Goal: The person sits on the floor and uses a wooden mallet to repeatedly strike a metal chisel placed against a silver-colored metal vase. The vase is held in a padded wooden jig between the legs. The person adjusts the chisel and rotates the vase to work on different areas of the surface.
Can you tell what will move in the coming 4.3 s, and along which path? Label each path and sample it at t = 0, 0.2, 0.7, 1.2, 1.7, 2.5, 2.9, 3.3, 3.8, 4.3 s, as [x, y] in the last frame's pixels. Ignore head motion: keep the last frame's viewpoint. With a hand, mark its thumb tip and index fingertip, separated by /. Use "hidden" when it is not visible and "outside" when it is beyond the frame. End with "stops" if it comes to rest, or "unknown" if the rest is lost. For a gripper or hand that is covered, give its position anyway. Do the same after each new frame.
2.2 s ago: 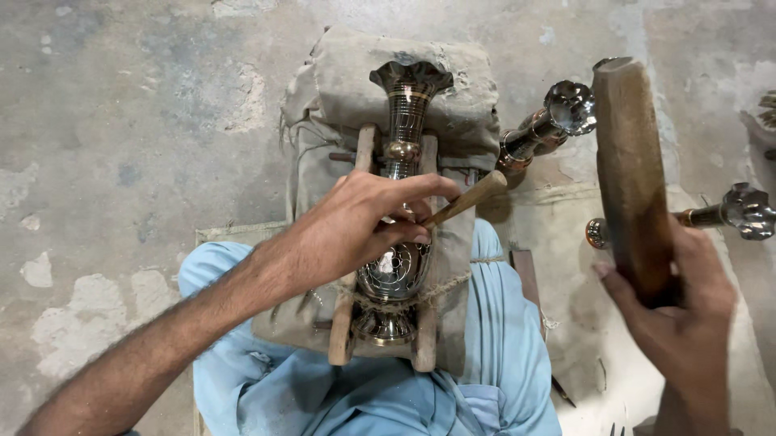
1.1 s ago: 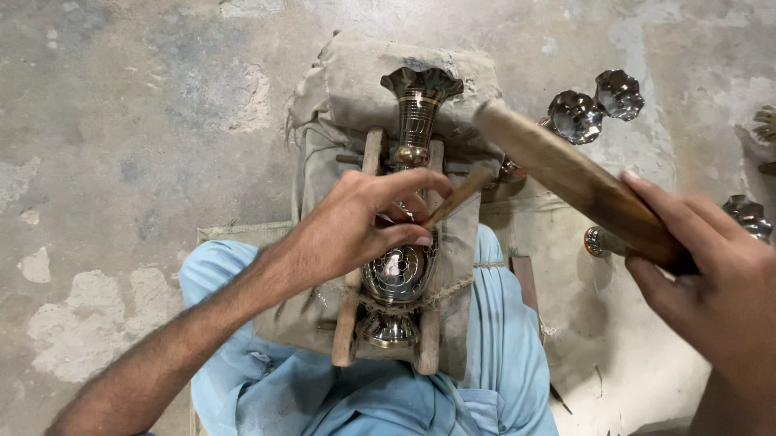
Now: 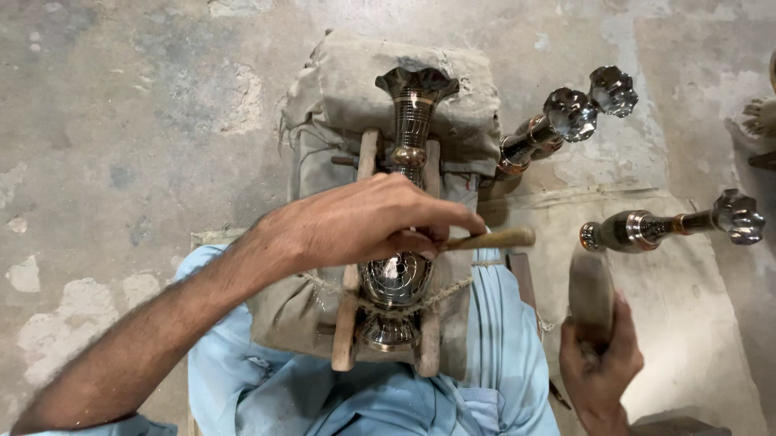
wooden mallet stick: [590, 303] [528, 293] [579, 308] [572, 319] [602, 316] [527, 294] [595, 319] [574, 252] [601, 244] [582, 264]
chisel with wooden handle: [487, 240] [493, 250] [493, 266] [485, 282] [479, 257] [487, 256] [486, 270] [475, 230] [465, 220] [478, 231]
left hand: [434, 256]/[482, 239] [439, 260]/[490, 242] [435, 245]/[494, 245] [440, 267]/[491, 263] [424, 257]/[479, 248] [436, 270]/[487, 247] [433, 274]/[482, 256] [429, 252]/[467, 227] [430, 256]/[458, 207] [431, 257]/[474, 222]
right hand: [572, 320]/[625, 295] [541, 326]/[548, 284] [560, 323]/[594, 303] [558, 324]/[603, 304] [571, 325]/[586, 317] [538, 339]/[545, 283] [573, 328]/[624, 298] [592, 303]/[616, 258] [609, 302]/[646, 240] [600, 318]/[628, 259]

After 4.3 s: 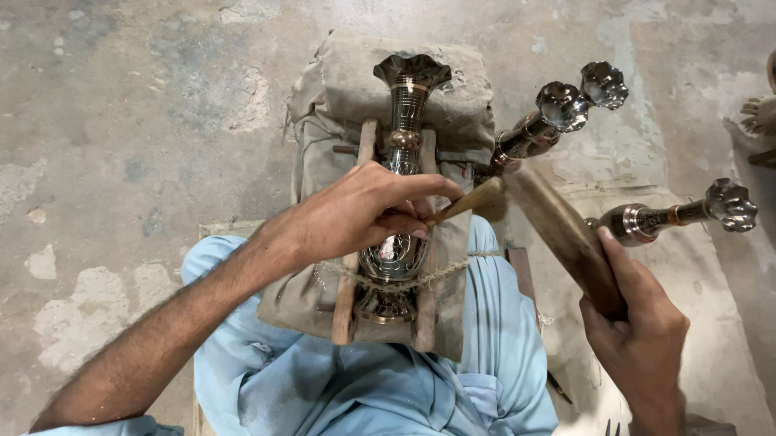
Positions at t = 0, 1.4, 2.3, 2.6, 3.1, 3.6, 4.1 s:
wooden mallet stick: [567, 240] [543, 233] [527, 205] [572, 185] [621, 224] [589, 328] [551, 266]
chisel with wooden handle: [464, 203] [422, 232] [396, 203] [403, 209] [426, 233] [441, 283] [427, 219]
left hand: [421, 230]/[461, 195] [384, 247]/[419, 222] [383, 239]/[390, 189] [386, 239]/[397, 192] [391, 254]/[420, 222] [387, 256]/[435, 263] [393, 246]/[422, 207]
right hand: [586, 293]/[609, 232] [579, 294]/[588, 240] [587, 266]/[572, 191] [595, 259]/[601, 191] [591, 286]/[639, 233] [595, 301]/[601, 295] [567, 298]/[552, 249]

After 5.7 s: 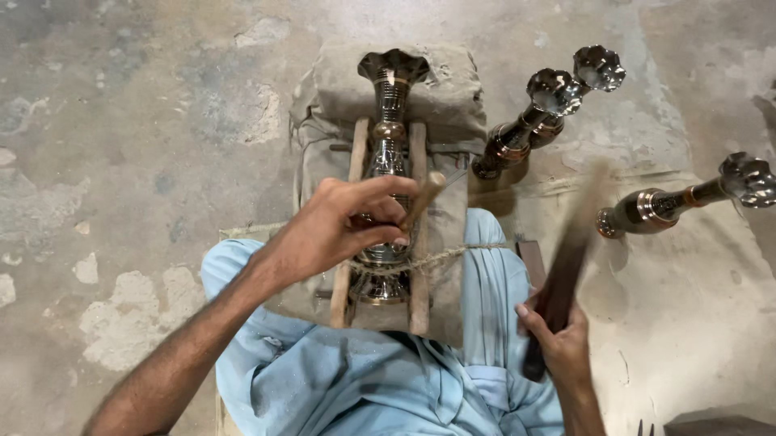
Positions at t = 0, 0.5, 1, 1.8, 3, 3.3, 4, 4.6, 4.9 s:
wooden mallet stick: [565, 272] [548, 246] [480, 263] [526, 249] [492, 170] [448, 171] [511, 173] [584, 239] [538, 262]
chisel with wooden handle: [421, 202] [422, 205] [463, 231] [462, 234] [369, 209] [368, 211] [419, 199] [461, 222] [461, 244]
left hand: [401, 237]/[418, 190] [400, 239]/[416, 195] [421, 238]/[459, 222] [403, 233]/[451, 219] [388, 230]/[363, 193] [386, 229]/[361, 196] [403, 234]/[408, 185] [404, 233]/[441, 215] [405, 242]/[454, 225]
right hand: [522, 310]/[532, 302] [522, 303]/[546, 267] [490, 310]/[504, 261] [519, 301]/[550, 261] [582, 217]/[559, 164] [580, 176]/[509, 118] [585, 220]/[572, 151] [545, 275]/[561, 251] [522, 297]/[556, 259]

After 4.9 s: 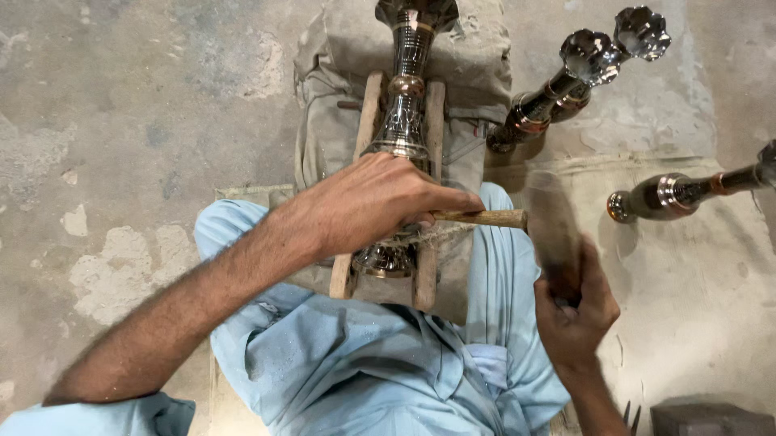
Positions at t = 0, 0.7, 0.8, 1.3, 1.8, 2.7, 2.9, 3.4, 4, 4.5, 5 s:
wooden mallet stick: [557, 242] [559, 269] [632, 321] [530, 216] [525, 161] [517, 126] [497, 161] [546, 143] [621, 230] [620, 243] [619, 204]
chisel with wooden handle: [479, 218] [478, 242] [477, 248] [386, 176] [390, 182] [375, 182] [384, 195] [416, 176] [467, 203] [471, 163] [484, 182]
left hand: [417, 212]/[472, 197] [420, 217]/[471, 220] [424, 223]/[472, 224] [392, 214]/[382, 162] [382, 212]/[376, 165] [391, 209]/[365, 166] [389, 208]/[368, 170] [403, 212]/[402, 160] [404, 222]/[465, 189] [433, 195]/[462, 147] [434, 208]/[473, 172]
right hand: [534, 278]/[578, 241] [531, 283]/[574, 263] [540, 277]/[570, 269] [565, 262]/[568, 210] [653, 199]/[626, 121] [627, 187]/[607, 90] [626, 187]/[578, 92] [613, 199]/[623, 101] [578, 256]/[594, 227] [539, 291]/[580, 260] [548, 266]/[574, 247]

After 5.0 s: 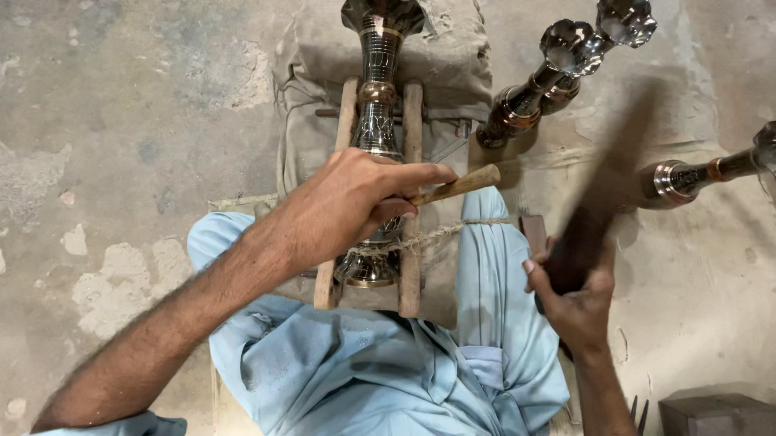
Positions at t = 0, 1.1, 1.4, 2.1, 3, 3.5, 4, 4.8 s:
wooden mallet stick: [603, 200] [548, 233] [600, 266] [560, 240] [535, 172] [508, 135] [477, 116] [518, 138]
chisel with wooden handle: [456, 188] [464, 209] [466, 224] [461, 202] [415, 169] [378, 160] [385, 163] [399, 143]
left hand: [407, 217]/[444, 178] [409, 204]/[463, 193] [416, 198]/[470, 201] [389, 194]/[449, 181] [387, 203]/[408, 155] [380, 198]/[363, 147] [388, 200]/[371, 148] [393, 186]/[388, 130]
right hand: [534, 267]/[560, 246] [496, 278]/[520, 268] [497, 280]/[525, 269] [515, 266]/[527, 249] [563, 234]/[580, 172] [577, 180]/[574, 121] [588, 146]/[556, 82] [568, 171]/[544, 120]

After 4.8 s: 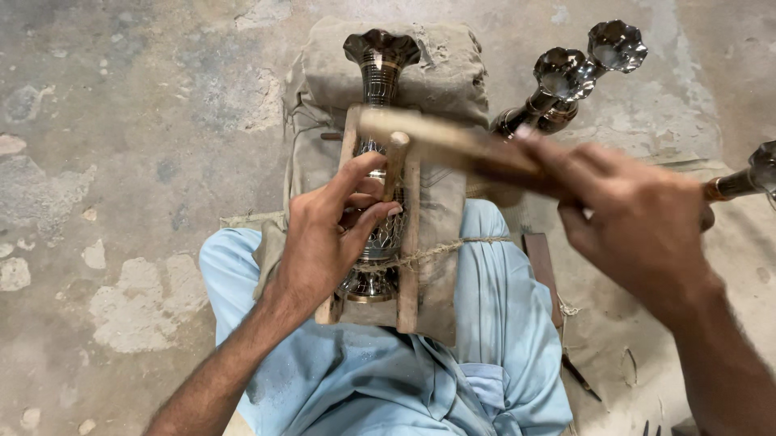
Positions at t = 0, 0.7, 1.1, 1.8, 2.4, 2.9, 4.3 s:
wooden mallet stick: [509, 161] [531, 136] [590, 144] [588, 277] [574, 267] [519, 272] [542, 192]
chisel with wooden handle: [394, 167] [425, 170] [448, 181] [458, 226] [464, 230] [460, 234] [425, 189]
left hand: [389, 207]/[383, 155] [403, 210]/[413, 160] [410, 217]/[438, 172] [407, 228]/[458, 211] [418, 230]/[468, 215] [412, 215]/[459, 212] [390, 219]/[416, 172]
right hand: [558, 192]/[532, 145] [567, 195]/[558, 118] [554, 234]/[593, 170] [510, 302]/[543, 277] [503, 303]/[543, 280] [489, 310]/[530, 279] [551, 232]/[563, 177]

